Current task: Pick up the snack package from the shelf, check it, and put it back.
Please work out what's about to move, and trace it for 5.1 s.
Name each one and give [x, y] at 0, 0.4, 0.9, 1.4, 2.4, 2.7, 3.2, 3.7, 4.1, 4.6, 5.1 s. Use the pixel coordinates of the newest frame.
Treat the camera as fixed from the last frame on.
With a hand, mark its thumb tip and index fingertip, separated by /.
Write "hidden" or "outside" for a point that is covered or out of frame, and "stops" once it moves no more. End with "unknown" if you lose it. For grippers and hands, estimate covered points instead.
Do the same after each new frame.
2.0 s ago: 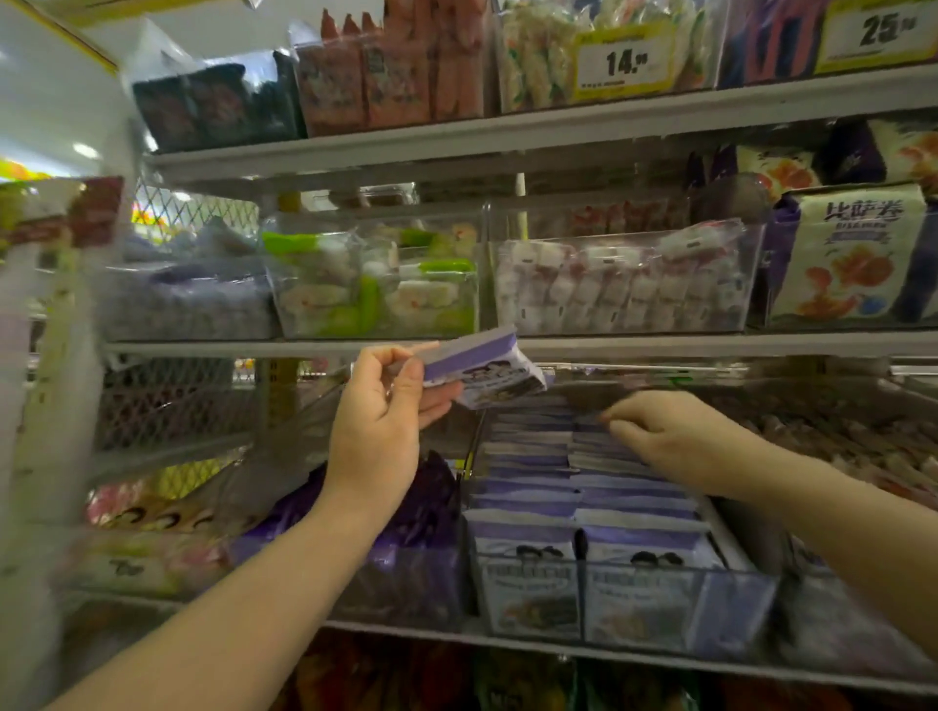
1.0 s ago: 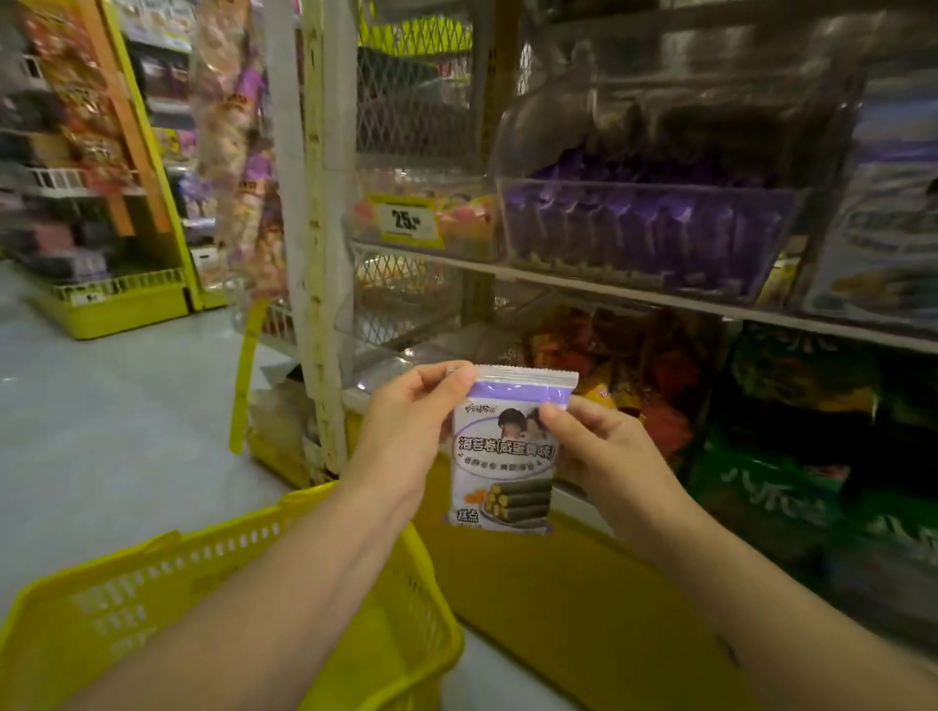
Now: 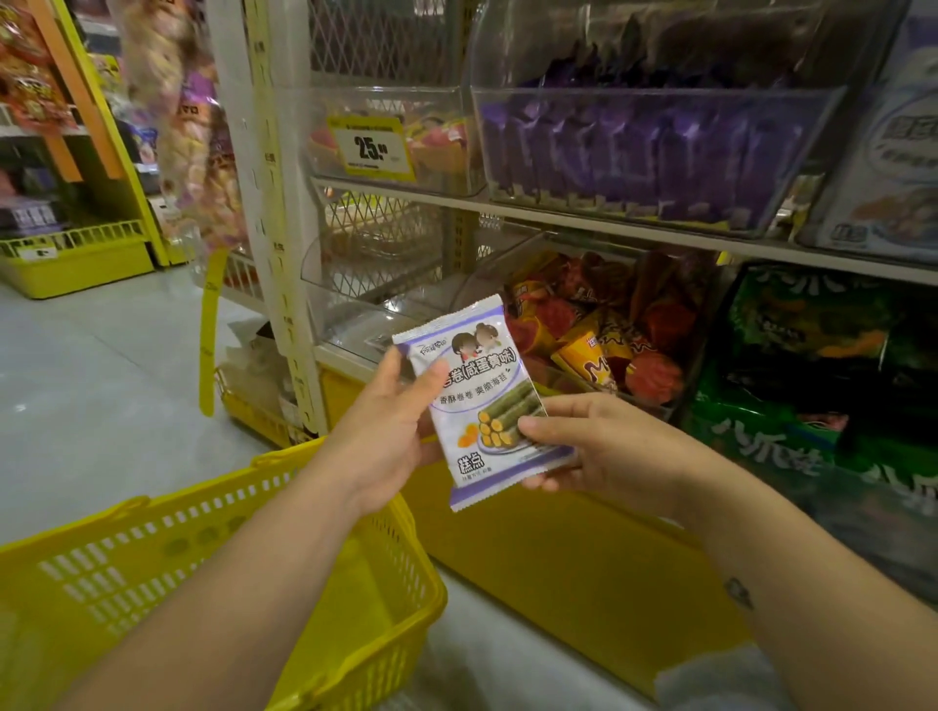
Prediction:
purple and white seaweed roll packet: [481, 402] [491, 375] [508, 427] [538, 442] [515, 393] [516, 362] [532, 370] [727, 215] outside hidden outside
left hand: [449, 362]/[457, 345] [469, 389]/[476, 358] [512, 427]/[527, 370] [534, 437]/[561, 403] [440, 392]/[458, 364] [439, 371]/[462, 363] [460, 356]/[483, 372] [572, 255]/[580, 240] outside unknown
right hand: [514, 429]/[496, 437] [516, 407]/[503, 403] [537, 364]/[513, 330] [556, 357]/[555, 372] [580, 350]/[571, 335] [611, 316]/[571, 332] [603, 342]/[583, 356] [901, 140]/[811, 121] outside unknown

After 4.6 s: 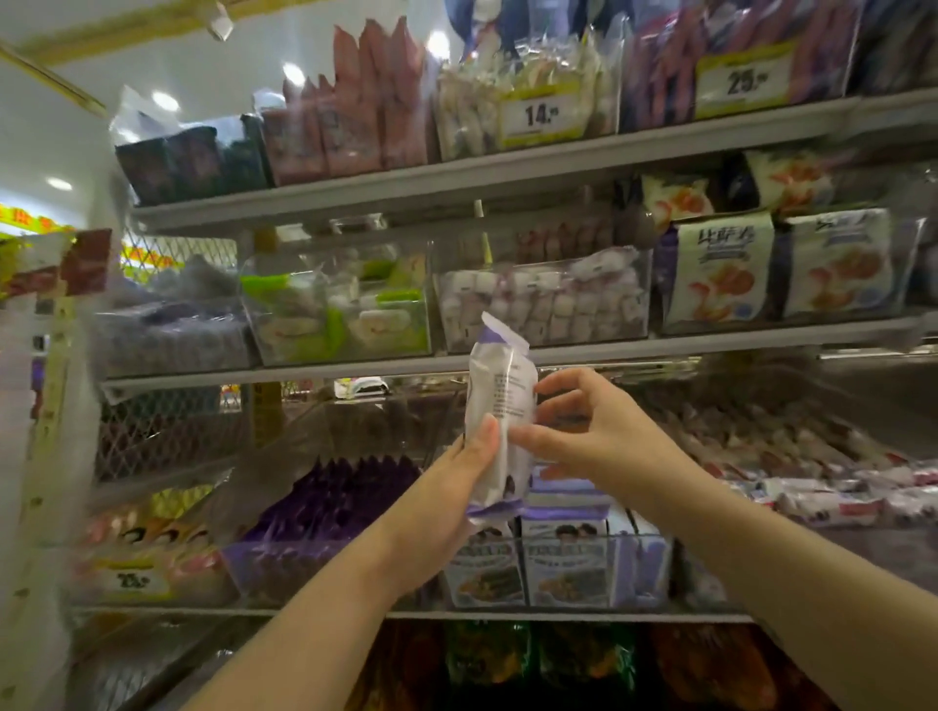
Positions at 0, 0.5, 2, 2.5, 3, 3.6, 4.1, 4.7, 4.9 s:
purple and white seaweed roll packet: [500, 419] [498, 400] [635, 364] [594, 375] [546, 417] hidden hidden hidden hidden
purple and white seaweed roll packet: hidden hidden hidden hidden hidden [528, 393] [431, 401] [296, 690] outside
left hand: [506, 419]/[533, 407] [473, 397]/[483, 372] [524, 413]/[541, 412] [538, 425]/[543, 429] [516, 389]/[525, 383] [494, 382]/[507, 389] [358, 385]/[373, 389] [241, 606]/[247, 616] [239, 685]/[245, 676]
right hand: [500, 430]/[523, 388] [517, 418]/[510, 410] [646, 367]/[659, 353] [607, 375]/[617, 367] [553, 419]/[549, 409] [555, 438]/[554, 453] [547, 437]/[541, 432] [308, 619]/[305, 626] [294, 672]/[272, 685]

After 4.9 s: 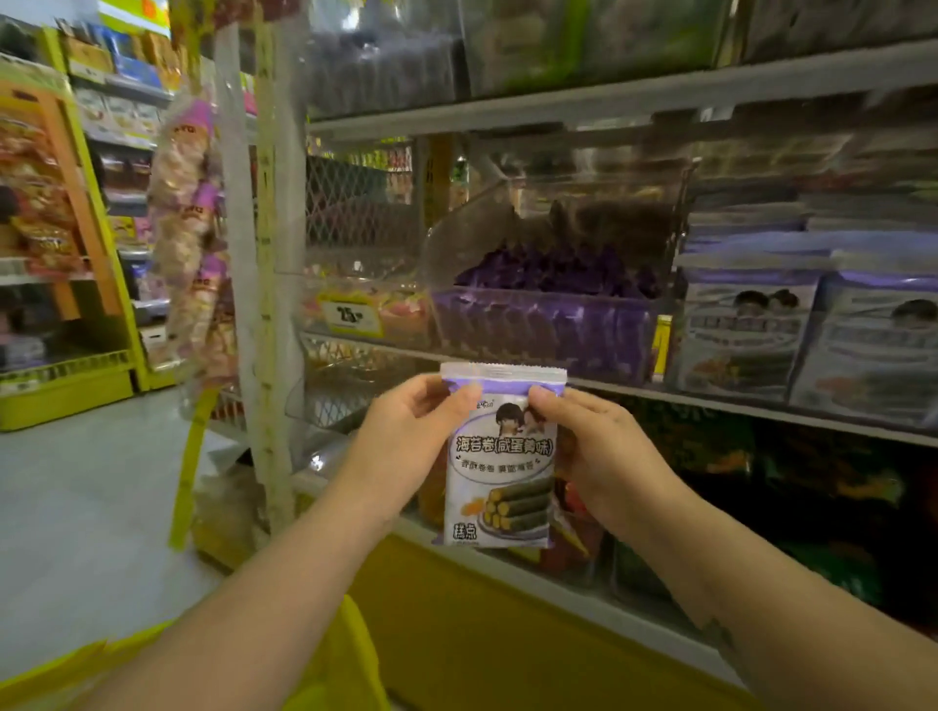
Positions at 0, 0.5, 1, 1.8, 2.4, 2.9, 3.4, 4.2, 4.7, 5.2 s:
purple and white seaweed roll packet: [501, 456] [475, 508] [496, 499] [490, 494] [497, 535] [507, 547] [509, 533] [519, 518] [559, 480] outside
left hand: [479, 388]/[481, 385] [439, 450]/[456, 454] [478, 506]/[494, 508] [469, 499]/[501, 466] [456, 481]/[457, 458] [458, 507]/[464, 457] [488, 541]/[456, 451] [505, 569]/[504, 469] [552, 473]/[561, 448] outside/[913, 201]
right hand: [528, 393]/[502, 401] [502, 459]/[471, 466] [508, 487]/[484, 507] [503, 483]/[528, 431] [464, 541]/[466, 460] [473, 548]/[457, 472] [476, 534]/[470, 465] [493, 490]/[507, 447] [573, 436]/[581, 368] outside

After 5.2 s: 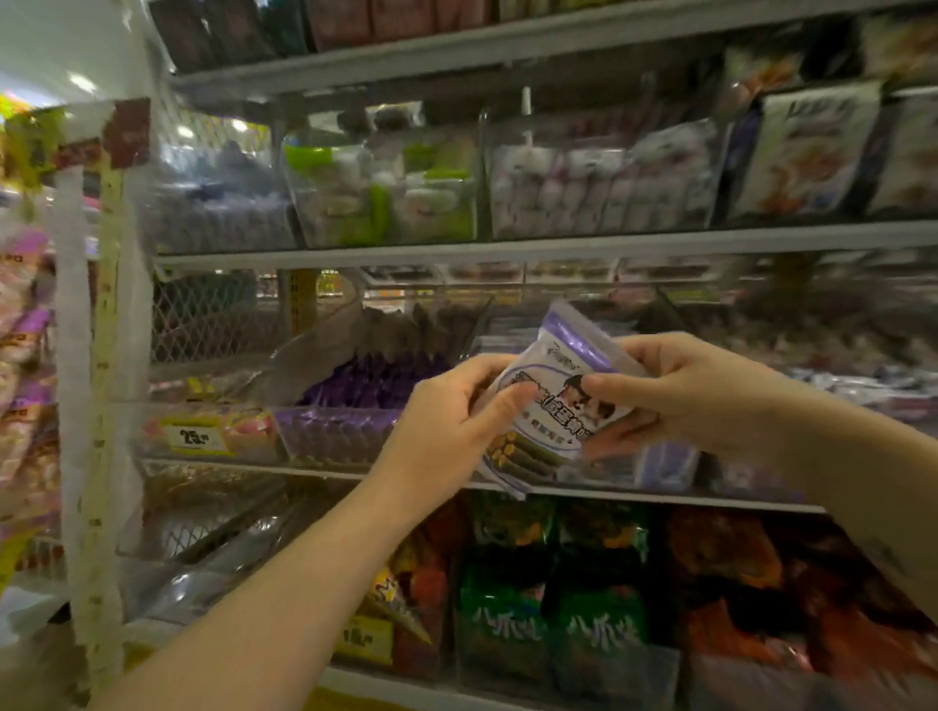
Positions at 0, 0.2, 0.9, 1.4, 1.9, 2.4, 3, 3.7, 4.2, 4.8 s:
purple and white seaweed roll packet: [551, 399] [636, 296] [656, 263] [614, 287] [589, 325] hidden hidden hidden hidden hidden
purple and white seaweed roll packet: hidden hidden hidden hidden hidden hidden [622, 291] [413, 393] [346, 591] [361, 622]
left hand: [534, 381]/[541, 365] [543, 330]/[541, 291] [580, 317]/[596, 310] [567, 322]/[591, 306] [567, 323]/[588, 313] [565, 324]/[576, 337] [564, 325]/[571, 329] [388, 328]/[410, 330] [335, 526]/[349, 530] [313, 551]/[352, 553]
right hand: [584, 391]/[551, 379] [660, 295]/[653, 272] [671, 267]/[658, 230] [623, 284]/[609, 262] [599, 306]/[589, 312] [591, 324]/[593, 310] [630, 290]/[617, 269] [408, 364]/[403, 334] [351, 534]/[340, 537] [389, 540]/[357, 546]

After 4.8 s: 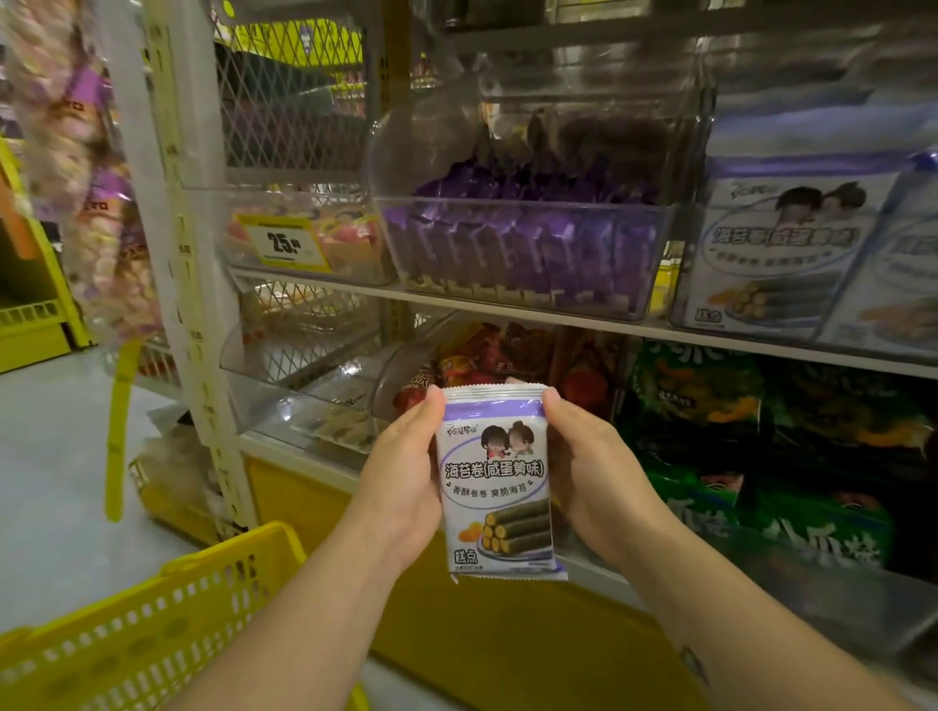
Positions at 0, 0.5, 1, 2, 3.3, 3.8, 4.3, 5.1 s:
purple and white seaweed roll packet: [498, 481] [470, 463] [508, 428] [485, 427] [472, 433] [510, 408] [508, 433] [495, 485]
left hand: [438, 391]/[482, 401] [400, 379]/[438, 370] [485, 496]/[499, 453] [490, 446]/[483, 389] [449, 446]/[461, 429] [492, 446]/[448, 355] [446, 437]/[454, 433] [479, 465]/[490, 441]
right hand: [538, 390]/[493, 393] [486, 455]/[468, 435] [526, 422]/[499, 429] [483, 428]/[488, 405] [514, 422]/[504, 368] [553, 389]/[520, 381] [519, 411]/[520, 390] [475, 465]/[498, 413]

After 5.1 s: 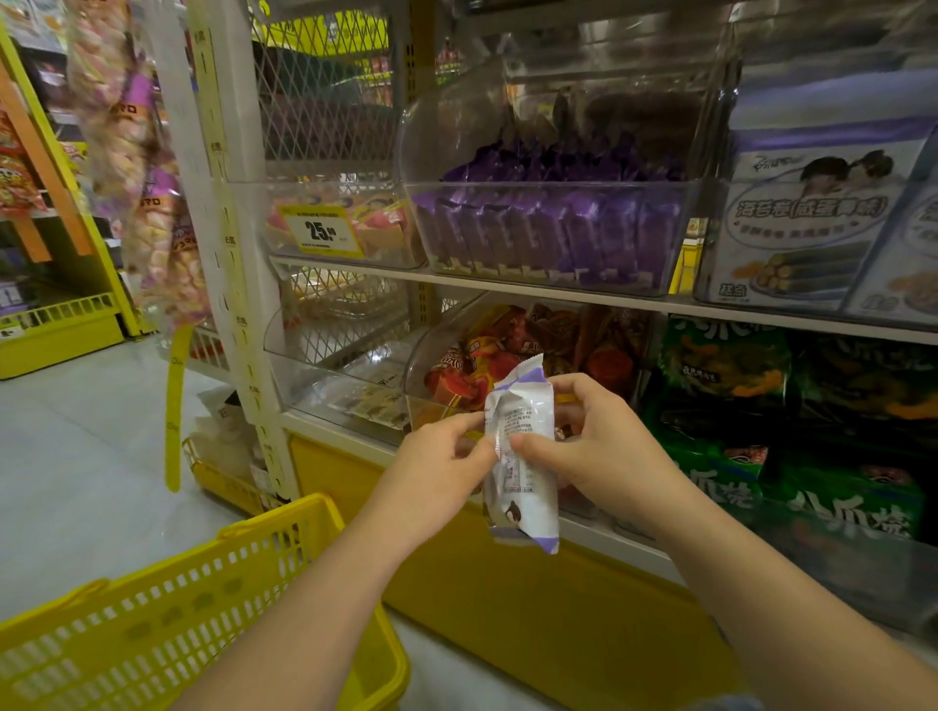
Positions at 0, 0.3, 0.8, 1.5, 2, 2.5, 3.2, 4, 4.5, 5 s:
purple and white seaweed roll packet: [522, 454] [525, 451] [539, 428] [526, 395] [491, 395] [519, 384] outside outside outside outside
left hand: [507, 435]/[517, 414] [508, 487]/[513, 406] [515, 447]/[533, 408] [488, 373]/[483, 358] [421, 339]/[439, 340] [443, 352]/[448, 299] outside outside outside outside
right hand: [503, 435]/[525, 387] [517, 434]/[532, 390] [534, 393]/[520, 376] [557, 352]/[505, 387] [542, 372]/[489, 409] [555, 378]/[537, 357] unknown

